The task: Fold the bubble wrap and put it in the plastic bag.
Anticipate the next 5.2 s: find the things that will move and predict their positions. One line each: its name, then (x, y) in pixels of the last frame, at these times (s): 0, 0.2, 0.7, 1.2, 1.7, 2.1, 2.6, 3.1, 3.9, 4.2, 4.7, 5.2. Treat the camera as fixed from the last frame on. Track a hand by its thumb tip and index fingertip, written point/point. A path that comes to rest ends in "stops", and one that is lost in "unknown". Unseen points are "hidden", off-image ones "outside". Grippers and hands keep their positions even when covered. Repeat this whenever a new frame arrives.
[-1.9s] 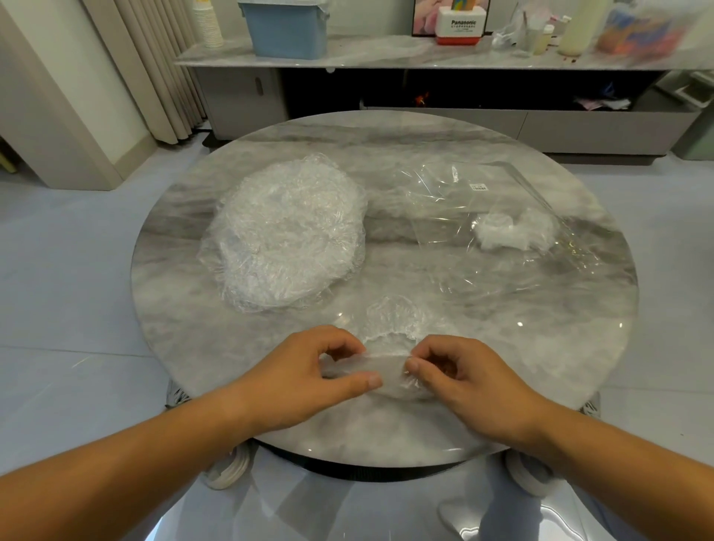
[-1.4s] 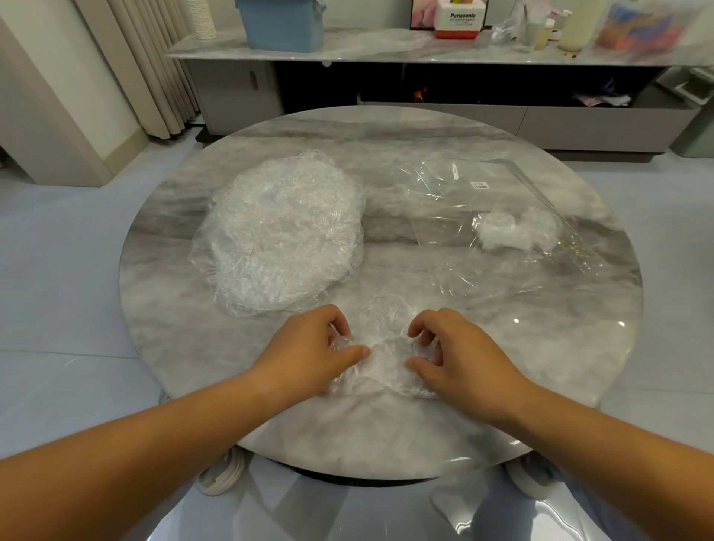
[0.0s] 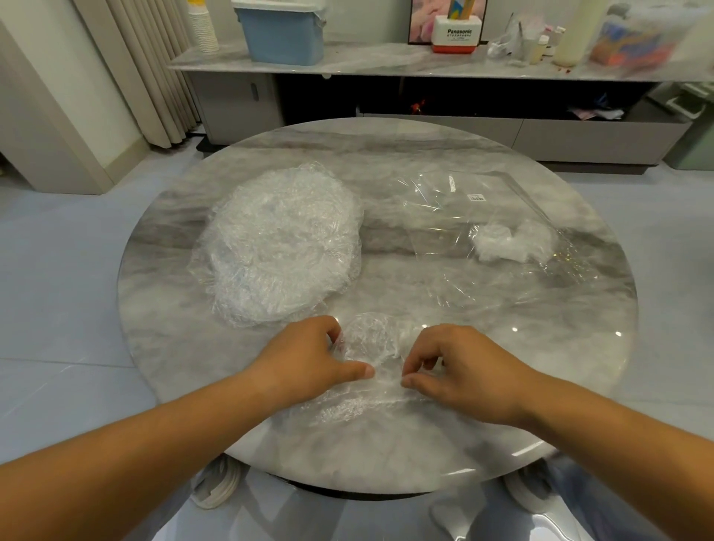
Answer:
clear crinkled plastic wrap: (374, 374) (376, 379) (365, 378) (350, 409) (361, 408) (358, 407) (354, 397) (390, 380) (413, 379) (409, 386) (400, 381) (396, 385)
left hand: (377, 368)/(341, 346) (377, 368)/(344, 353) (368, 359)/(342, 341) (365, 368)/(337, 377) (358, 386)/(318, 382) (344, 397)/(312, 400) (349, 370)/(337, 376) (353, 353)/(375, 356) (421, 374)/(397, 343) (404, 381)/(398, 371) (398, 381)/(393, 367) (397, 381)/(412, 379)
right hand: (400, 379)/(403, 382) (381, 328)/(380, 308) (368, 326)/(372, 326) (384, 458)/(383, 443) (400, 452)/(392, 434) (385, 448)/(372, 421) (382, 465)/(376, 424) (400, 407)/(391, 361) (426, 413)/(410, 396) (443, 384)/(424, 366) (415, 336)/(424, 320) (405, 377)/(412, 354)

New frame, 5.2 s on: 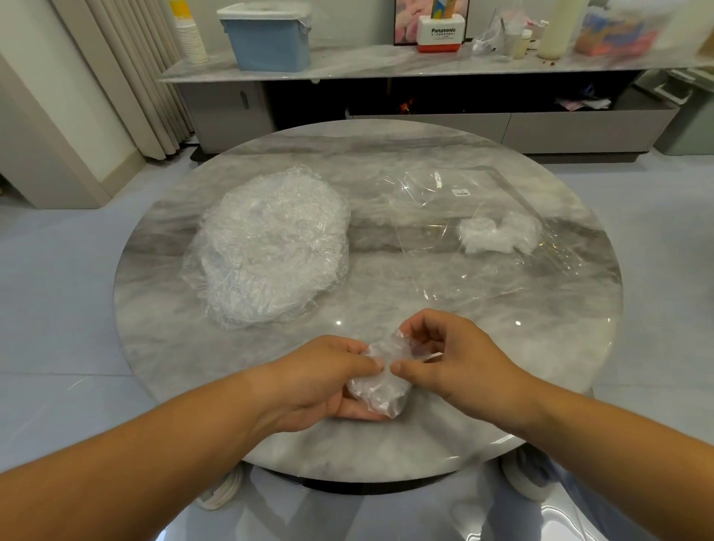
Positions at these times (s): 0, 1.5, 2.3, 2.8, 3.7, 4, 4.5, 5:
clear crinkled plastic wrap: (384, 377) (441, 295) (486, 249) (506, 297) (497, 250) (491, 246) stops
left hand: (384, 373)/(399, 371) (435, 281)/(447, 263) (480, 280)/(470, 296) (494, 313)/(467, 271) (499, 324)/(472, 270) (493, 325)/(468, 273) (483, 322)/(469, 287) (310, 315)/(301, 295)
right hand: (390, 368)/(396, 346) (484, 259)/(466, 291) (532, 217)/(498, 244) (555, 241)/(518, 290) (564, 211)/(509, 248) (553, 218)/(510, 251) (557, 245)/(537, 264) (363, 312)/(365, 326)

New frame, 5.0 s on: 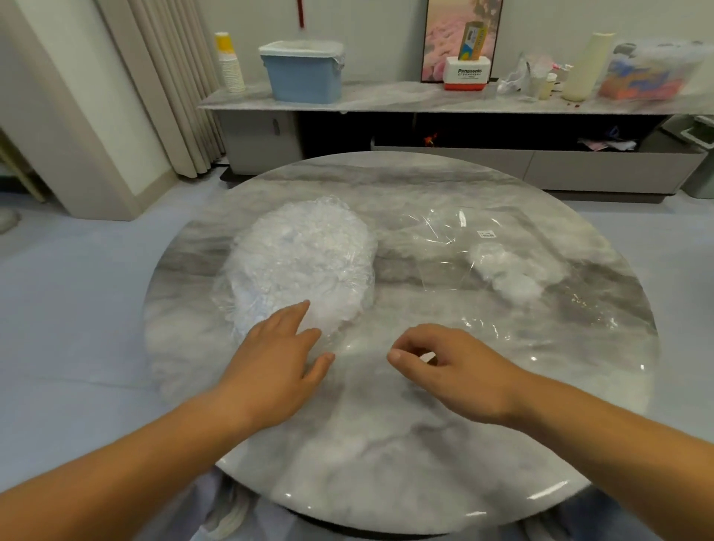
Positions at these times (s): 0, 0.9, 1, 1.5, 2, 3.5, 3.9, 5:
clear crinkled plastic wrap: hidden (347, 351) (358, 371) (385, 400) (380, 401) (368, 408) (356, 428) (362, 416)
left hand: (335, 348)/(325, 325) (372, 438)/(383, 412) (380, 459)/(391, 439) (369, 447)/(370, 419) (354, 423)/(341, 392) (359, 397)/(336, 332) (351, 475)/(349, 362) (331, 389)/(313, 390)
right hand: (391, 350)/(391, 364) (425, 384)/(433, 398) (428, 421)/(434, 433) (440, 452)/(419, 435) (414, 423)/(407, 410) (373, 383)/(373, 383) (382, 490)/(380, 479) (408, 459)/(402, 444)

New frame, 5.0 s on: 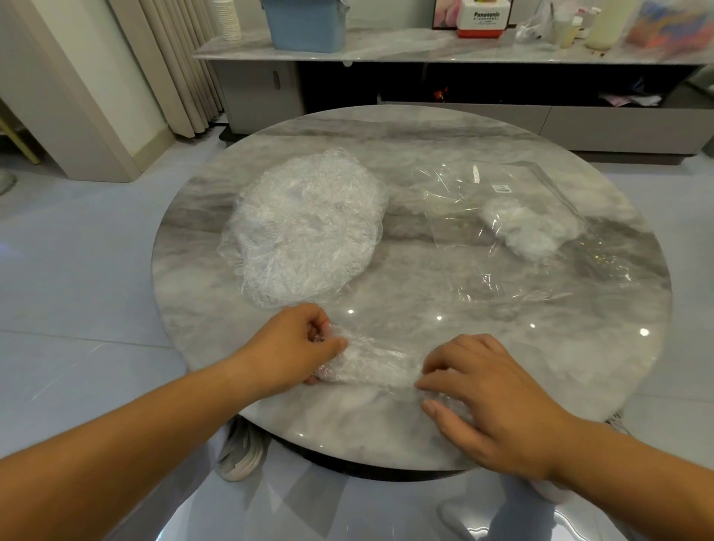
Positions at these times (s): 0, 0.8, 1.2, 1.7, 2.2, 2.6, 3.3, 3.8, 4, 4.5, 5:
clear crinkled plastic wrap: (377, 364) (367, 355) (399, 350) (411, 352) (415, 370) (425, 356) (410, 379) (406, 377) (408, 381) (410, 350) (446, 304)
left hand: (345, 340)/(328, 340) (357, 332)/(338, 334) (371, 323)/(381, 332) (390, 341)/(408, 327) (430, 352)/(409, 328) (426, 339)/(419, 339) (407, 365)/(404, 359) (399, 357)/(406, 364) (394, 357)/(409, 370) (409, 347)/(418, 338) (447, 310)/(444, 274)
right hand: (424, 402)/(417, 390) (378, 404)/(364, 370) (411, 402)/(395, 375) (435, 400)/(419, 364) (442, 407)/(414, 386) (465, 320)/(470, 299) (428, 318)/(445, 308) (431, 335)/(446, 334) (420, 350)/(426, 347) (435, 373)/(422, 334) (494, 289)/(457, 307)

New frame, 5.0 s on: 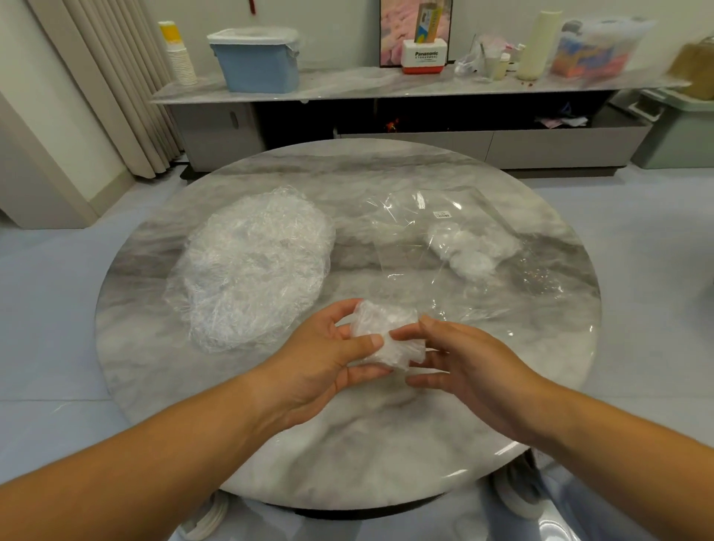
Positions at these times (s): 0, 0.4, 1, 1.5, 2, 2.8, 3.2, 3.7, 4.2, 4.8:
clear crinkled plastic wrap: (387, 334) (464, 266) (497, 305) (487, 289) (487, 260) (495, 272) stops
clear crinkled plastic wrap: hidden hidden hidden hidden hidden hidden hidden (261, 298) (276, 309) (277, 334)
left hand: (383, 340)/(382, 304) (431, 264)/(433, 266) (474, 331)/(448, 287) (487, 334)/(456, 275) (477, 349)/(453, 292) (416, 327)/(407, 303) (289, 345)/(275, 308) (290, 385)/(290, 334) (290, 389)/(296, 325) (223, 281)/(236, 292)
right hand: (420, 318)/(392, 338) (503, 233)/(473, 264) (540, 256)/(502, 304) (537, 240)/(492, 288) (554, 225)/(514, 257) (479, 258)/(460, 290) (333, 332)/(347, 357) (335, 349)/(332, 340) (310, 360)/(304, 347) (308, 382)/(304, 358)

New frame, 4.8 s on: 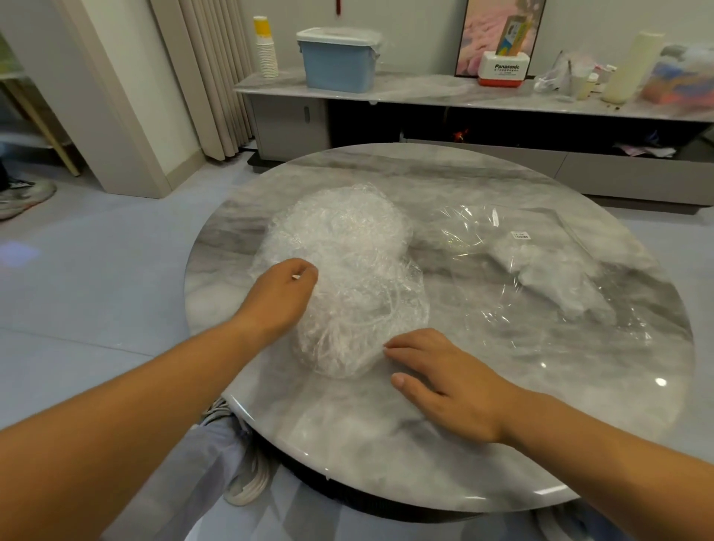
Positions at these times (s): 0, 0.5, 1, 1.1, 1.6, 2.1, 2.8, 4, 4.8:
clear crinkled plastic wrap: (363, 323) (381, 349) (380, 357) (380, 354) (400, 377) (406, 380) (433, 402) (432, 386) (427, 412)
clear crinkled plastic wrap: (329, 296) (338, 319) (340, 313) (340, 312) (361, 322) (338, 302) (325, 334) stops
left hand: (314, 266)/(322, 278) (335, 288)/(345, 299) (336, 277)/(346, 296) (335, 276)/(345, 292) (355, 314)/(358, 306) (334, 260)/(338, 274) (406, 522)/(401, 463) (415, 396)/(398, 392) (408, 405)/(393, 349)
right hand: (396, 375)/(380, 352) (429, 395)/(407, 390) (428, 411)/(408, 401) (440, 410)/(416, 406) (457, 441)/(443, 439) (452, 447)/(439, 441) (484, 486)/(462, 468) (458, 415)/(445, 401) (435, 361)/(428, 339)

